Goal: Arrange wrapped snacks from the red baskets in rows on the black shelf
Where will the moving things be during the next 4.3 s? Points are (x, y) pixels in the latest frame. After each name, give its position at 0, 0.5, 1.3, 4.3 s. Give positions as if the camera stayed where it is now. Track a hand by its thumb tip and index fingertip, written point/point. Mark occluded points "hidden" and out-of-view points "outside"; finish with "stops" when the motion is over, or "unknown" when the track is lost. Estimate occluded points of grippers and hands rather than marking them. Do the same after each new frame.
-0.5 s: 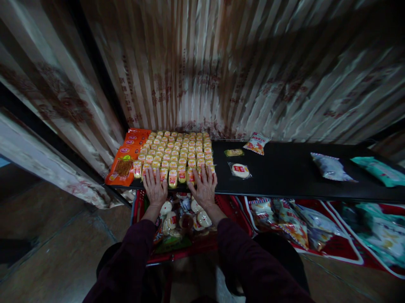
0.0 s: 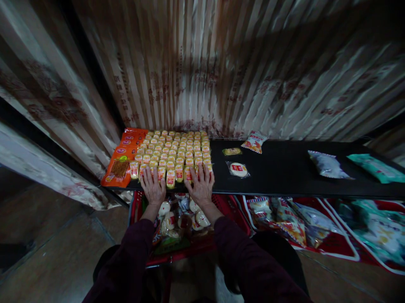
left hand: (163, 179)/(155, 168) (162, 181)/(155, 170) (170, 183)/(159, 171) (205, 241)/(208, 230)
right hand: (187, 181)/(191, 168) (186, 181)/(191, 168) (188, 184)/(192, 170) (217, 245)/(208, 226)

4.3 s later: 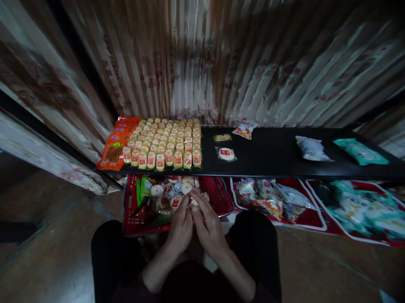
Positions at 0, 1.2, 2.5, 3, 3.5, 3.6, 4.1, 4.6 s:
small yellow wrapped cake with red label: (222, 137) (222, 137) (222, 137) (222, 137) (222, 137) (222, 137) (221, 139) (215, 156)
round white rice cracker in clear wrapper: (225, 154) (225, 154) (225, 154) (225, 154) (225, 154) (225, 154) (225, 154) (237, 159)
left hand: (189, 213)/(193, 205) (169, 197)/(170, 192) (189, 230)/(195, 219) (188, 229)/(194, 219) (202, 219)/(203, 215) (206, 206)/(209, 206) (223, 169)/(221, 163) (220, 164)/(216, 160)
right hand: (196, 212)/(190, 198) (192, 211)/(187, 207) unknown

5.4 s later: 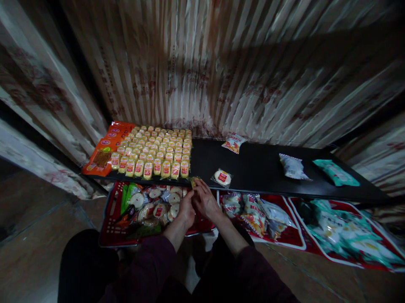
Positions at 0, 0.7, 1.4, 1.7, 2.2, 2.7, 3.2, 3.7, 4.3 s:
small yellow wrapped cake with red label: (194, 184) (176, 208) (172, 209) (170, 209) (169, 208) (168, 205) (164, 211) (164, 201) (158, 185)
left hand: (194, 192)/(197, 191) (175, 209)/(171, 203) (171, 215)/(168, 207) (171, 215)/(166, 211) (167, 215)/(164, 212) (168, 213)/(168, 209) (164, 212)/(165, 209) unknown
right hand: (197, 196)/(191, 190) (183, 207)/(181, 201) (181, 203)/(180, 203) (175, 207)/(179, 204) (173, 205)/(176, 202) (169, 207)/(171, 204) (169, 209)/(169, 206) (163, 211)/(165, 204) (158, 194)/(162, 187)

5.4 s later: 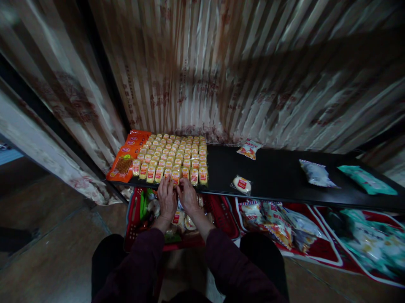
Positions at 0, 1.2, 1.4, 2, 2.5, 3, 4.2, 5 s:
left hand: (174, 190)/(174, 179) (176, 189)/(176, 178) (177, 189)/(178, 178) (177, 185)/(177, 175) (177, 184)/(177, 174) (177, 186)/(177, 175) (181, 187)/(179, 175) (189, 236)/(192, 234)
right hand: (179, 186)/(177, 182) (192, 184)/(195, 173) (189, 182)/(193, 170) (187, 180)/(192, 169) (187, 180)/(191, 169) (187, 181)/(192, 170) (198, 177)/(203, 166) (197, 226)/(196, 224)

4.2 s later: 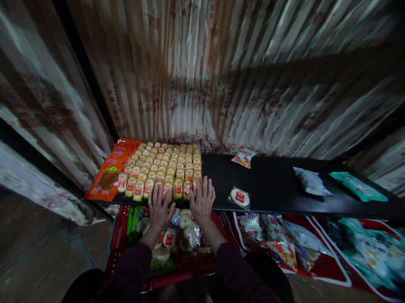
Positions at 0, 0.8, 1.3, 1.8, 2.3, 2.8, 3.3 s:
left hand: (174, 204)/(171, 190) (183, 264)/(186, 261) (185, 268)/(186, 269) (181, 261)/(179, 263) (180, 259)/(179, 258) stops
right hand: (191, 191)/(197, 179) (193, 249)/(191, 246) (193, 255)/(194, 254) unknown

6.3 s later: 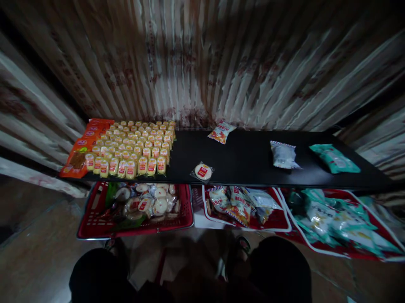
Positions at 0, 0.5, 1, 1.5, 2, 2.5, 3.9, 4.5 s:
left hand: (202, 260)/(200, 257) (194, 218)/(196, 204) (193, 220)/(191, 205) (194, 218)/(189, 204) (194, 215)/(186, 202) (194, 214)/(187, 201) unknown

